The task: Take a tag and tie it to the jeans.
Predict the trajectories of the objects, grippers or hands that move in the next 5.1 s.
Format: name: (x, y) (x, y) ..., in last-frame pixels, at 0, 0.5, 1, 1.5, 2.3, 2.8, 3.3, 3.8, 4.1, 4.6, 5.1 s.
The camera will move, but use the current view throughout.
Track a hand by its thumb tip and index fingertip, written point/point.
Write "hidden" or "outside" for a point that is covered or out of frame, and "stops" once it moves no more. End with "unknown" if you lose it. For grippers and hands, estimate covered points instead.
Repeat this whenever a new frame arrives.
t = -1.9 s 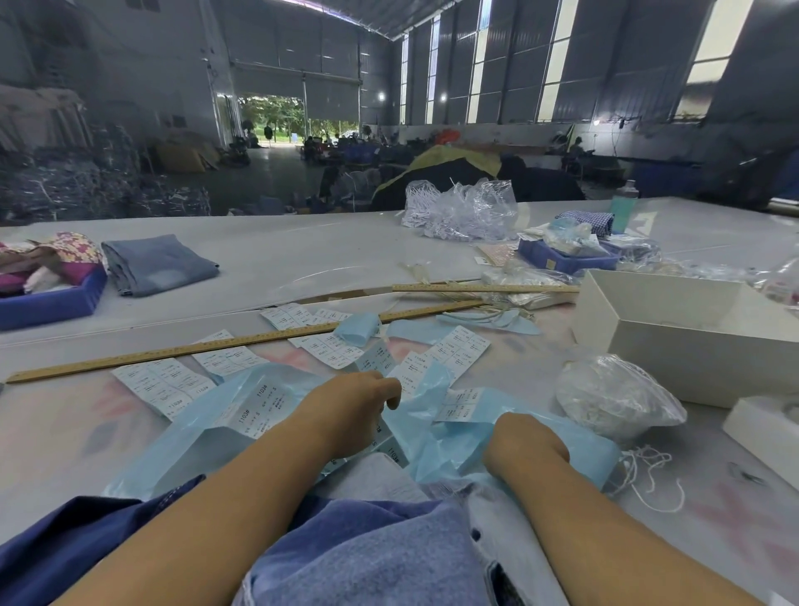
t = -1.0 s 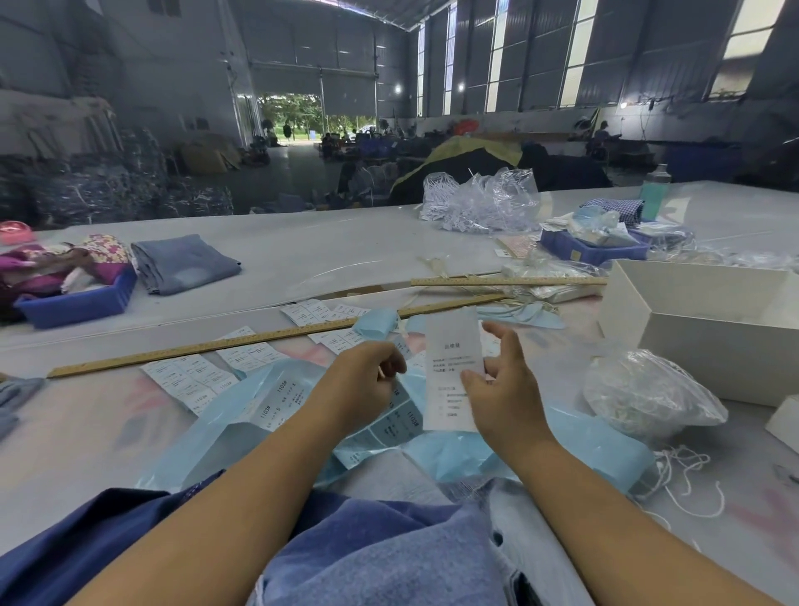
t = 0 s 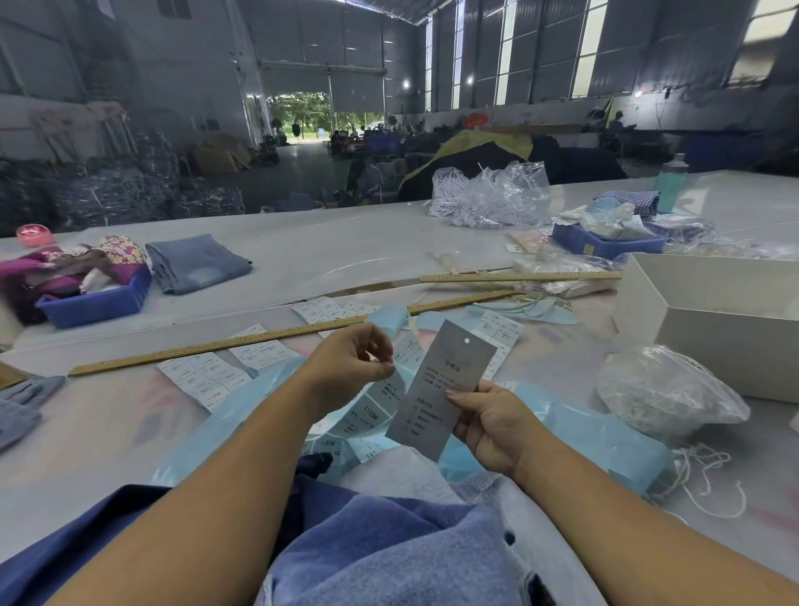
white hang tag with black calligraphy: (441, 390) (445, 396) (464, 328) (565, 361) (548, 451) (490, 474) (524, 415) (538, 520) (537, 488) (789, 423) outside
small size sticker: (382, 375) (372, 309) (393, 309) (537, 332) (684, 489) (537, 539) (542, 514) (536, 559) (530, 512) (765, 471) hidden
left hand: (391, 369)/(389, 360) (347, 304)/(340, 289) (387, 262)/(383, 272) (541, 311)/(548, 264) (619, 455)/(673, 348) (485, 511)/(547, 454) (477, 493)/(533, 407) (620, 587)/(564, 375) (579, 480)/(563, 323) outside/(798, 351) outside
right hand: (444, 399)/(437, 383) (448, 399)/(442, 387) (483, 344)/(469, 341) (646, 270)/(476, 334) (602, 521)/(529, 458) (527, 408)/(472, 458) (551, 373)/(536, 403) (580, 398)/(585, 440) (590, 411)/(549, 420) outside/(774, 430) outside

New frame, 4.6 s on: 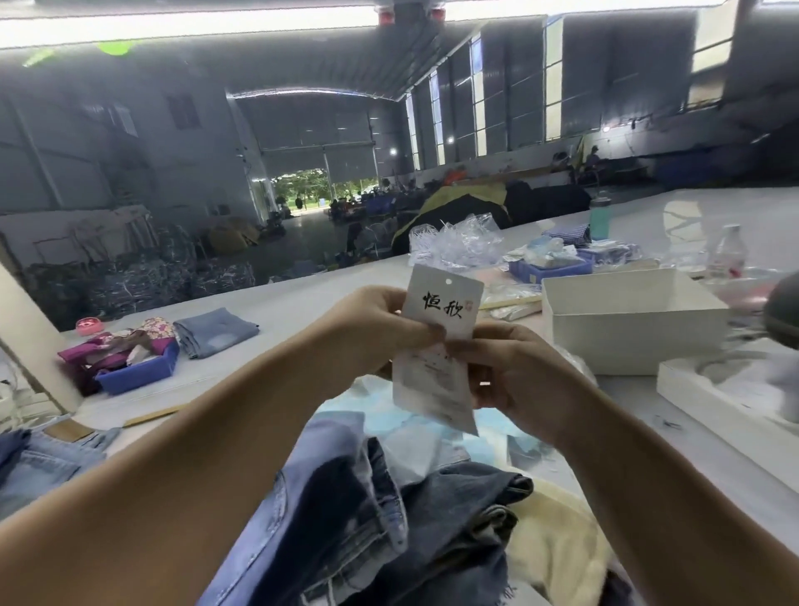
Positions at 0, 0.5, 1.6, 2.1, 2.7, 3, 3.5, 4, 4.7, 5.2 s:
white hang tag with black calligraphy: (437, 347) (554, 411) (526, 462) (579, 488) (474, 480) (350, 457) (171, 547) (153, 552) (162, 586) (162, 590)
small size sticker: (431, 366) hidden (526, 467) (582, 480) (473, 469) (344, 469) (167, 532) (149, 547) (155, 593) (159, 599)
white tag string: hidden (603, 429) (593, 466) (607, 394) (494, 346) (359, 352) (136, 433) (136, 452) (140, 487) (136, 491)
left hand: (441, 334)/(446, 322) (541, 337)/(553, 348) (532, 419)/(539, 425) (589, 420)/(614, 432) (500, 383)/(506, 401) (311, 390)/(319, 417) (138, 442)/(136, 462) (98, 457)/(105, 490) (140, 503)/(145, 485) (157, 500)/(156, 486)
right hand: (440, 352)/(432, 350) (600, 406)/(593, 402) (601, 445)/(594, 453) (607, 350)/(603, 348) (499, 297)/(496, 292) (362, 304)/(356, 295) (137, 463)/(147, 471) (144, 450)/(174, 489) (145, 482)/(168, 514) (147, 492)/(179, 512)

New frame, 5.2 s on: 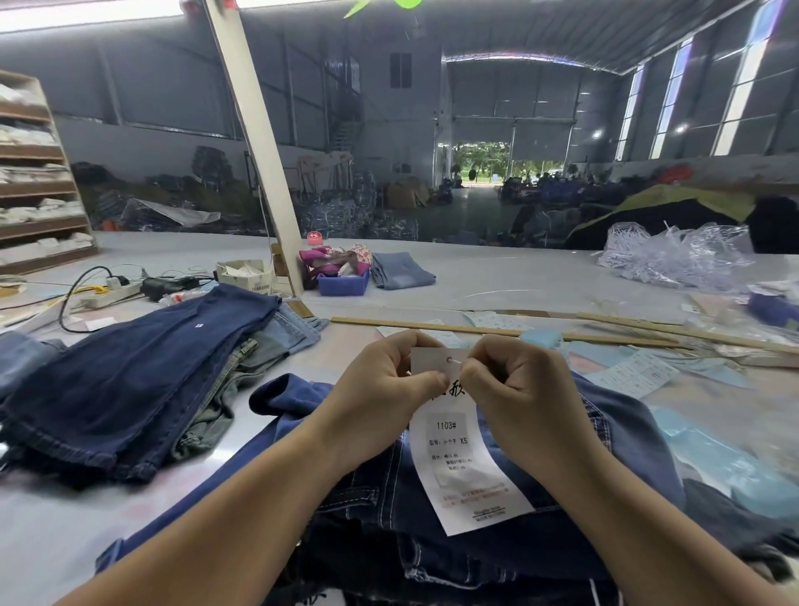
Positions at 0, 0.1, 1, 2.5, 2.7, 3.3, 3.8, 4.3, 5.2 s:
white hang tag with black calligraphy: (454, 444) (454, 445) (484, 489) (501, 527) (509, 531) (521, 523) (515, 544) (509, 553) (510, 550)
small size sticker: (452, 449) (452, 448) (474, 478) (495, 519) (501, 520) (512, 510) hidden hidden hidden
white tag string: (453, 361) (453, 363) (438, 391) (365, 427) (365, 426) (374, 417) (374, 414) (369, 425) (358, 436)
left hand: (450, 376)/(456, 364) (451, 378)/(456, 367) (435, 376)/(441, 393) (372, 407)/(370, 420) (371, 415)/(375, 411) (376, 425)/(384, 413) (336, 426)/(379, 401) (354, 428)/(371, 421) (360, 432)/(362, 448)
right hand: (471, 364)/(472, 392) (463, 364)/(471, 394) (436, 384)/(456, 417) (357, 440)/(364, 464) (365, 435)/(375, 472) (372, 425)/(398, 455) (370, 408)/(399, 425) (372, 407)/(374, 410) (356, 427)/(375, 440)

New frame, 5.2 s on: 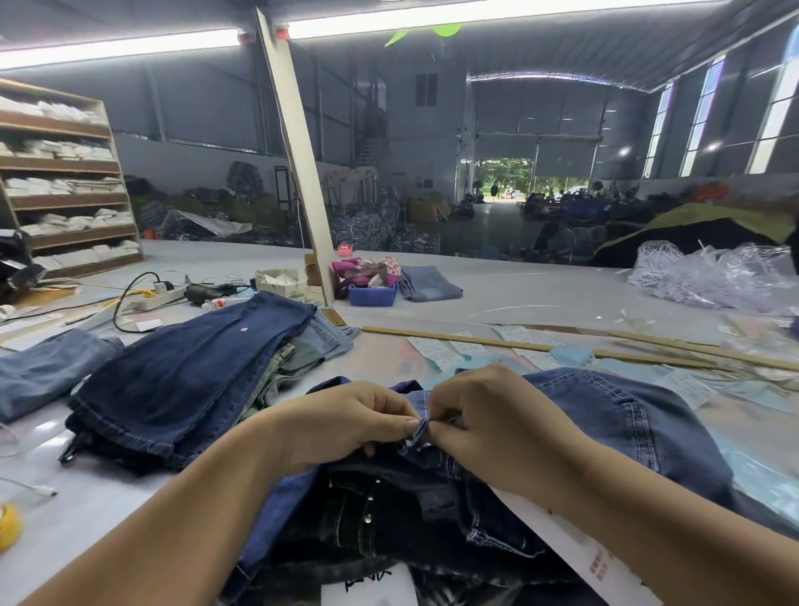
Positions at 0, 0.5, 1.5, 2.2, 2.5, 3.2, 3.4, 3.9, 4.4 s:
white hang tag with black calligraphy: (568, 540) (553, 491) (494, 497) (492, 515) (489, 524) (477, 516) (478, 517) (471, 522) (448, 530)
small size sticker: hidden (553, 488) (497, 507) (493, 527) (493, 537) (480, 528) (480, 529) (474, 539) (451, 551)
white tag string: (419, 431) (430, 403) (416, 375) (430, 379) (439, 390) (428, 381) (428, 385) stops
left hand: (420, 428)/(422, 442) (402, 379)/(406, 390) (410, 331)/(417, 340) (422, 355)/(436, 365) (436, 362)/(446, 367) (419, 346)/(424, 373) (419, 352)/(426, 367) (422, 355)/(446, 350) (432, 345)/(419, 385)
right hand: (419, 422)/(436, 435) (451, 389)/(432, 384) (441, 338)/(423, 333) (431, 368)/(426, 367) (433, 370)/(427, 365) (437, 369)/(426, 362) (438, 371)/(428, 364) (439, 370)/(425, 366) (445, 365)/(437, 364)

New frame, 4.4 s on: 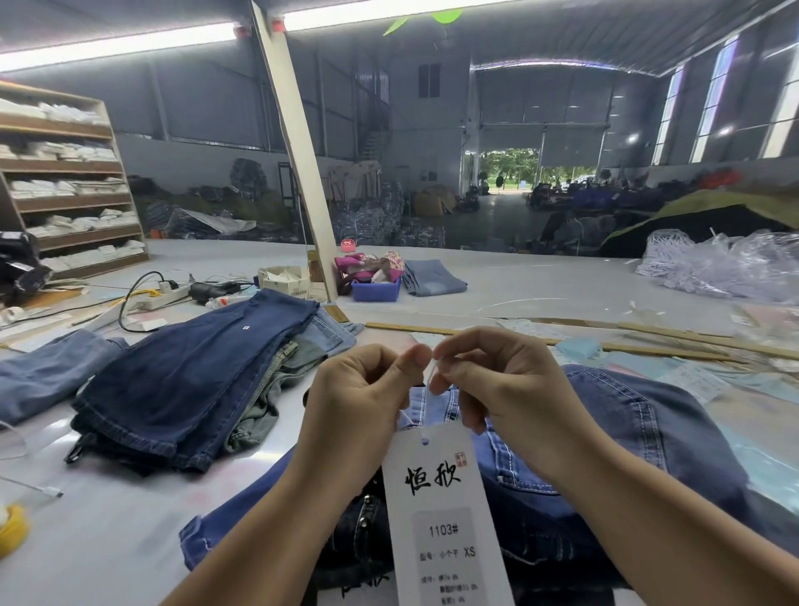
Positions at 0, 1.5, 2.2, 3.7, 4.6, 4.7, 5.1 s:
white hang tag with black calligraphy: (446, 537) (429, 533) (423, 540) (410, 552) (401, 566) (403, 552) hidden
small size sticker: (448, 558) (429, 552) (424, 559) (410, 566) (400, 589) (403, 577) hidden
white tag string: (427, 387) (430, 384) (440, 386) (433, 402) (432, 442) (419, 430) hidden
left hand: (427, 344)/(415, 385) (418, 351)/(440, 367) (433, 367)/(447, 362) (435, 382)/(438, 406) (433, 392)/(418, 425) (404, 385)/(401, 409) (254, 390)/(253, 382)
right hand: (442, 364)/(434, 363) (447, 361)/(437, 360) (442, 384)/(444, 375) (438, 385)/(427, 383) (439, 428)/(425, 430) (428, 426)/(420, 432) (330, 398)/(331, 392)

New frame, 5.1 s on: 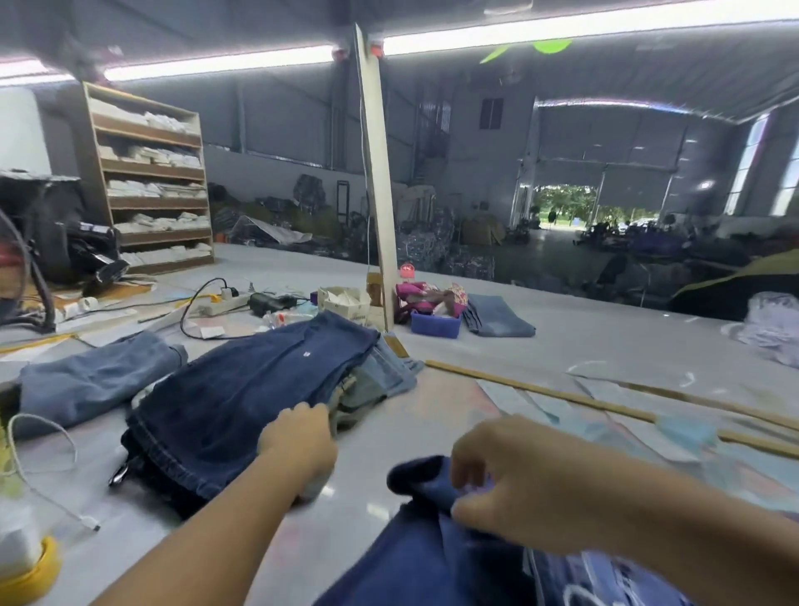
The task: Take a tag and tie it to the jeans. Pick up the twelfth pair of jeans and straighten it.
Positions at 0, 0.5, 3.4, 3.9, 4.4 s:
dark navy folded jeans: (243, 400) (243, 379) outside (703, 581) (718, 600)
left hand: (322, 433)/(320, 422) (272, 388)/(270, 385) (475, 486)/(485, 484) (493, 470)/(411, 405) (526, 599)/outside
right hand: (447, 494)/(442, 481) (383, 426)/(387, 433) unknown

